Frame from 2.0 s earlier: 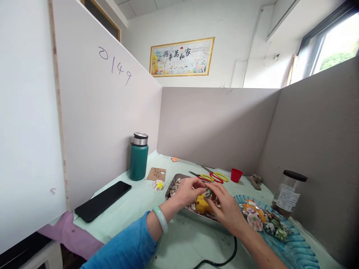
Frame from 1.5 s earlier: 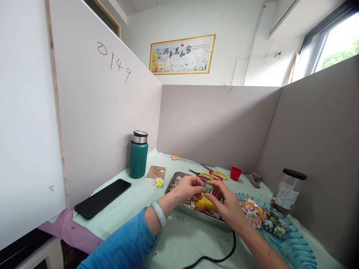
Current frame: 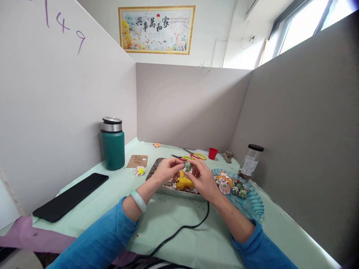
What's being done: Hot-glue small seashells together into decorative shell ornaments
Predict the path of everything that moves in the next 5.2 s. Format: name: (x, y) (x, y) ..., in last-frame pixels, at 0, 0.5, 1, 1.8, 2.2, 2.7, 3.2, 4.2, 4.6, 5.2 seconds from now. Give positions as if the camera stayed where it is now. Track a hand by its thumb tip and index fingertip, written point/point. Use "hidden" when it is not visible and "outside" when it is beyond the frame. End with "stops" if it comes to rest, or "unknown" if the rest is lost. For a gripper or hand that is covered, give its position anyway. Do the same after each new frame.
right hand: (187, 172)/(187, 162) (190, 169)/(186, 161) (187, 171)/(188, 162) (185, 174)/(186, 165) (190, 167)/(188, 166) (192, 164)/(190, 174) (193, 165)/(189, 167) (186, 175)/(184, 168) (187, 173)/(185, 166) (190, 168)/(187, 163)

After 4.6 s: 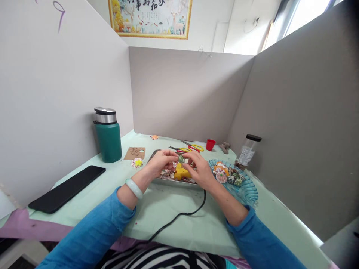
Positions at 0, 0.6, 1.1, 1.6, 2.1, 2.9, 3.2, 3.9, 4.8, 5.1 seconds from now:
left hand: (179, 159)/(177, 158) (181, 157)/(180, 156) (181, 158)/(181, 158) (181, 160)/(182, 161) (181, 159)/(183, 160) (181, 159)/(182, 160) (177, 158)/(177, 160) (182, 158)/(178, 160) (184, 159)/(181, 157) (184, 159)/(185, 155)
right hand: (185, 164)/(182, 157) (187, 159)/(185, 154) (189, 156)/(185, 157) (188, 158)/(186, 161) (189, 158)/(186, 160) (188, 158)/(185, 159) (189, 157)/(186, 159) (184, 166)/(183, 156) (185, 162)/(185, 157) (187, 163)/(185, 156)

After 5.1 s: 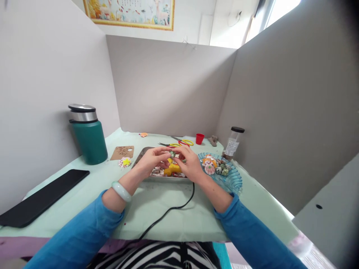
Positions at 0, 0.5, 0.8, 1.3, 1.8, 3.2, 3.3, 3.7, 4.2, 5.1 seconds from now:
small green shell ornament: (173, 154) (174, 153) (174, 153) (174, 154) (175, 154) (227, 160) (227, 160) hidden hidden hidden
yellow hot glue gun: (172, 169) (172, 169) (172, 169) (172, 169) (172, 169) (172, 169) (172, 169) (172, 169) (173, 162) (188, 146)
left hand: (172, 155)/(173, 151) (172, 153)/(173, 151) (172, 154)/(173, 150) (175, 158)/(174, 150) (174, 155)/(174, 149) (174, 155)/(174, 155) (174, 154)/(173, 155) (171, 153)/(170, 155) (158, 148)/(157, 152) (163, 160)/(165, 160)
right hand: (175, 158)/(173, 151) (176, 158)/(174, 151) (174, 159)/(176, 152) (176, 159)/(174, 151) (174, 159)/(173, 151) (236, 160)/(235, 163) (231, 158)/(229, 161) (188, 159)/(190, 162) (176, 165)/(176, 160) (182, 153)/(184, 152)

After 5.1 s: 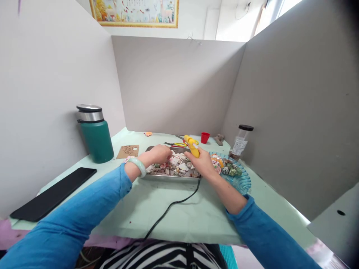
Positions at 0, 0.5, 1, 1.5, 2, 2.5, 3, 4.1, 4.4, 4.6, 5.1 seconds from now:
yellow hot glue gun: (192, 145) (197, 141) (195, 141) (198, 139) (208, 135) (206, 137) (191, 143) (192, 144) (192, 144) (193, 145) (187, 148)
left hand: (166, 159)/(168, 160) (169, 163)/(172, 165) (173, 155)/(175, 156) (177, 157)/(179, 157) (189, 166)/(194, 169) unknown
right hand: (186, 152)/(188, 152) (191, 149)/(192, 145) (189, 150)/(190, 146) (191, 148)/(190, 143) (198, 143)/(197, 138) (196, 144)/(195, 139) (185, 153)/(184, 152) (185, 154)/(185, 151) (186, 153)/(186, 150) (185, 154)/(186, 151) (182, 159)/(182, 154)

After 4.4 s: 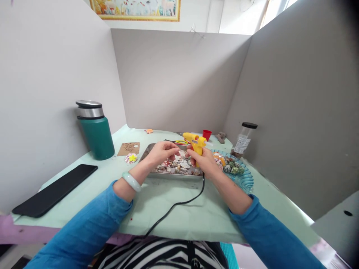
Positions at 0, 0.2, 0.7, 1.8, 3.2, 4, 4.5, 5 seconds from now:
yellow hot glue gun: (196, 142) (196, 142) (190, 146) (188, 149) (188, 145) stops
left hand: (180, 150)/(178, 153) (178, 150)/(175, 152) (174, 155)/(170, 155) (151, 159)/(154, 160) (180, 160)/(176, 158) (164, 166)/(162, 168) (164, 164)/(169, 165) (164, 166)/(164, 168)
right hand: (188, 151)/(188, 148) (188, 152)/(188, 149) (185, 157)/(184, 152) (187, 159)/(186, 154) (182, 157)/(181, 151) (186, 154)/(186, 149) stops

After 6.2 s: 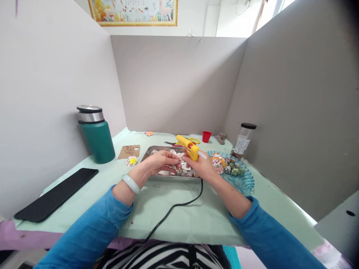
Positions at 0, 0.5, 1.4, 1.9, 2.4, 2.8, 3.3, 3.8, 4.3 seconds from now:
tiny pale seashell: (179, 161) (179, 158) (179, 157) (179, 156) (179, 156) (175, 156) (179, 157) (181, 156) (167, 159)
left hand: (181, 162)/(180, 163) (183, 160)/(183, 163) (179, 160)/(180, 158) (181, 161)/(182, 157) (180, 157)/(180, 156) (179, 159)/(178, 155) (182, 159)/(180, 158) (181, 159)/(181, 158) (166, 164)/(168, 161)

